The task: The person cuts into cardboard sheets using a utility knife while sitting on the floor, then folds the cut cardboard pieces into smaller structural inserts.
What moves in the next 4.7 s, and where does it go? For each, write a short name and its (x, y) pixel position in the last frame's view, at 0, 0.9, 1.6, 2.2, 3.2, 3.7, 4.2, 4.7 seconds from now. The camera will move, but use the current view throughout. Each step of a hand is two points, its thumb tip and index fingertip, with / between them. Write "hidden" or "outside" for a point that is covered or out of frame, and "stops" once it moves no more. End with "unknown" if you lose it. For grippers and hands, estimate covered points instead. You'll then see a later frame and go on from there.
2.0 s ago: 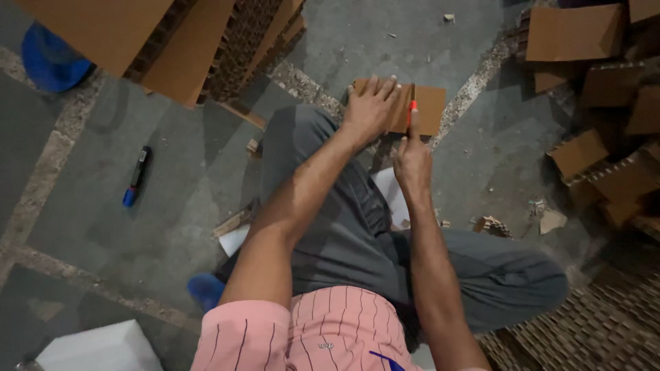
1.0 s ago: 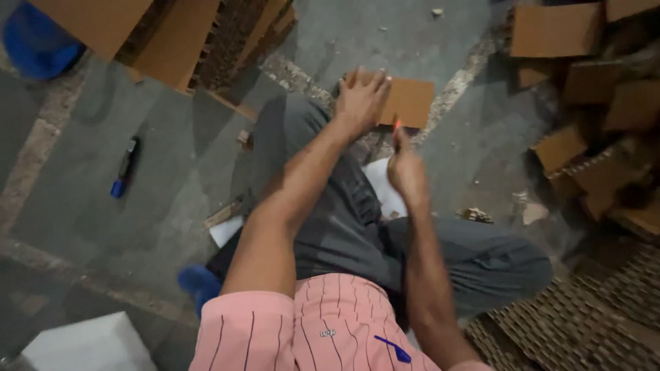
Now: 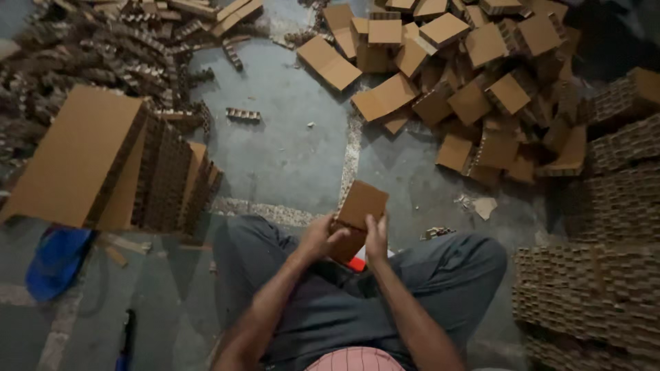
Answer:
orange utility knife: (356, 264) (356, 264) (356, 264) (356, 264) (331, 251) (351, 215) (338, 209) (299, 185)
honeycomb cardboard piece: (356, 220) (344, 235) (327, 207) (351, 248) hidden hidden hidden hidden
honeycomb cardboard piece: (74, 155) (74, 155) (74, 155) (74, 155) (74, 155) (265, 158) (303, 192) (305, 191)
narrow cardboard strip: hidden (354, 229) (404, 212) hidden hidden hidden hidden hidden
left hand: (347, 231)/(341, 216) (351, 248)/(346, 227) (334, 220)/(325, 205) (339, 250)/(347, 229) (131, 177)/(49, 141) (277, 198)/(245, 144) (307, 215)/(298, 182) (306, 198)/(300, 178)
right hand: (371, 216)/(374, 205) (345, 233)/(354, 220) (392, 212)/(401, 209) (356, 212)/(349, 218) (346, 262)/(345, 242) (355, 223)/(356, 219) (348, 223)/(350, 208) (317, 209)/(313, 186)

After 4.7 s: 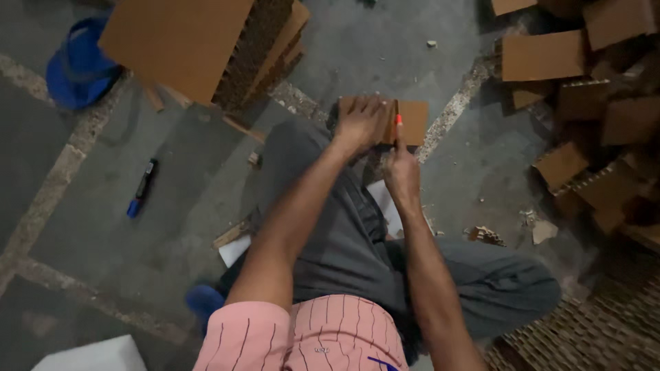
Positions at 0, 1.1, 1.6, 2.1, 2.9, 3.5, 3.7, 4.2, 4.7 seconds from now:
orange utility knife: (399, 121) (395, 129) (389, 182) (400, 212) stops
honeycomb cardboard piece: (387, 122) (386, 118) (381, 113) (435, 173) (436, 183) (431, 184) (436, 183) (440, 196) (417, 152)
narrow cardboard strip: hidden hidden hidden hidden (437, 172) (456, 173) (462, 174) (477, 176) (506, 144)
left hand: (378, 125)/(384, 100) (373, 127)/(384, 97) (371, 132)/(372, 84) (420, 172)/(412, 150) (411, 205)/(418, 188) (423, 195)/(423, 178) (428, 198)/(432, 179) (416, 198)/(430, 183) (408, 157)/(411, 135)
right hand: (392, 150)/(402, 123) (401, 154)/(399, 130) (389, 204)/(400, 177) (441, 167)/(449, 156) (444, 166)/(433, 158) (419, 185)/(433, 170) (428, 183)/(439, 174) (483, 170)/(479, 168) (496, 144)/(505, 141)

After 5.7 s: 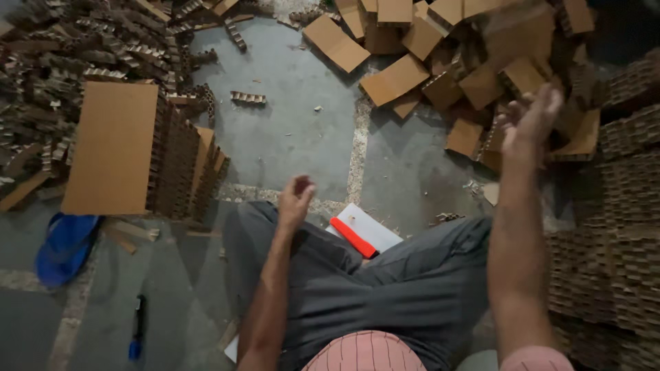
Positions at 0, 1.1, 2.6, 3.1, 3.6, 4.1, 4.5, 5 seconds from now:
orange utility knife: (354, 237) (368, 191) (294, 169) (290, 167) (298, 178) (321, 239) (341, 253) (341, 253)
honeycomb cardboard piece: (111, 147) (299, 171) (299, 176) (300, 174) (302, 173) (298, 181) (338, 205) (353, 208)
left hand: (313, 188)/(310, 178) (308, 203)/(290, 153) (299, 196)/(290, 168) (297, 186)/(289, 165) (297, 189)/(291, 164) (294, 193)/(278, 174) (335, 218)/(322, 201) (342, 230)/(343, 215)
right hand: (551, 67)/(547, 67) (367, 205)/(368, 199) (310, 192)/(304, 171) (308, 188)/(302, 166) (316, 195)/(308, 175) (336, 236)/(334, 216) (347, 200)/(351, 187) (368, 194)/(360, 188)

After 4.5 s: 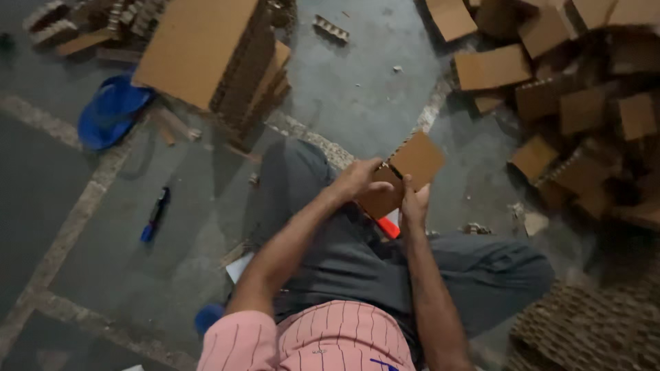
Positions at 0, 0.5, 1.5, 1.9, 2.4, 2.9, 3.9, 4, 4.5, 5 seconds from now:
orange utility knife: (388, 227) (388, 227) (388, 227) (388, 227) (388, 227) (388, 227) (411, 171) (398, 157) (377, 117) (371, 109)
honeycomb cardboard piece: (398, 175) (409, 185) (392, 157) (401, 177) (425, 174) hidden hidden hidden hidden hidden
honeycomb cardboard piece: (196, 46) (196, 46) (196, 46) (196, 46) (196, 46) (165, 20) (374, 133) (376, 131) (374, 129) (375, 126)
narrow cardboard strip: hidden (418, 174) (460, 178) (430, 117) hidden hidden hidden hidden hidden hidden
left hand: (391, 186)/(384, 164) (390, 201)/(399, 186) (393, 170)/(385, 149) (395, 184)/(398, 161) (391, 171)/(391, 163) (242, 55)/(182, 3) (366, 146)/(367, 117) stops
right hand: (409, 174)/(417, 164) (428, 177)/(422, 169) (455, 180)/(461, 179) (414, 109)/(420, 88) (454, 154)/(456, 166) (390, 191)/(396, 173) (410, 193)/(413, 176) (399, 180)/(407, 161) (381, 149)/(387, 123) (375, 124)/(377, 106)

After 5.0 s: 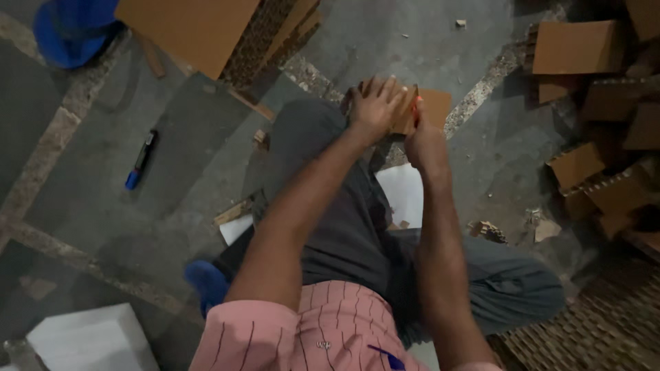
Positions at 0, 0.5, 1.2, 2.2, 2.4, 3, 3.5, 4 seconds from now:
orange utility knife: (417, 106) (403, 170) (404, 215) (404, 215) (404, 215) (404, 215) (404, 215) hidden
honeycomb cardboard piece: (406, 108) (404, 102) (438, 147) (438, 159) (430, 165) (434, 170) (432, 148) (422, 193)
left hand: (391, 124)/(403, 88) (391, 124)/(400, 90) (416, 188)/(425, 154) (429, 183)/(442, 157) (434, 186)/(443, 165) (429, 192)/(448, 172) (432, 161)/(437, 134) (426, 197)/(445, 174)
right hand: (410, 112)/(418, 89) (408, 191)/(410, 158) (430, 143)/(420, 137) (448, 180)/(466, 167) (447, 182)/(459, 171) (488, 161)/(470, 162) (536, 139)/(536, 133) (458, 175)/(441, 171)

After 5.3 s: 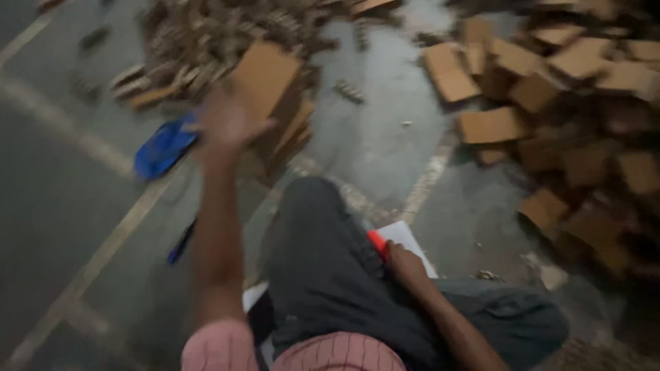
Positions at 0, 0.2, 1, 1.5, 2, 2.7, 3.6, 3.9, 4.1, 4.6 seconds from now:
orange utility knife: (378, 244) (383, 237) (374, 164) (368, 152) (362, 147) (374, 210) (404, 218) stops
honeycomb cardboard piece: (258, 82) (307, 100) (376, 178) (376, 175) (376, 175) (374, 171) (415, 209) (404, 201) (403, 205) (394, 179)
narrow cardboard strip: hidden hidden hidden hidden hidden hidden (421, 207) (435, 210) (444, 213) (467, 219)
left hand: (274, 123)/(234, 83) (311, 144)/(287, 85) (370, 198)/(376, 169) (370, 201)/(378, 169) (374, 198)/(380, 167) (372, 185)/(364, 170) (394, 225)/(400, 212) (398, 227)/(401, 209) (400, 227)/(406, 210) (394, 199)/(394, 183)
right hand: (388, 259)/(391, 251) (394, 248)/(398, 240) (385, 209)/(391, 184) (385, 201)/(390, 177) (389, 191)/(389, 171) (388, 234)/(397, 219) (432, 216)/(423, 210) (416, 213)/(423, 208) (410, 209)/(412, 210) (463, 218)/(463, 216)

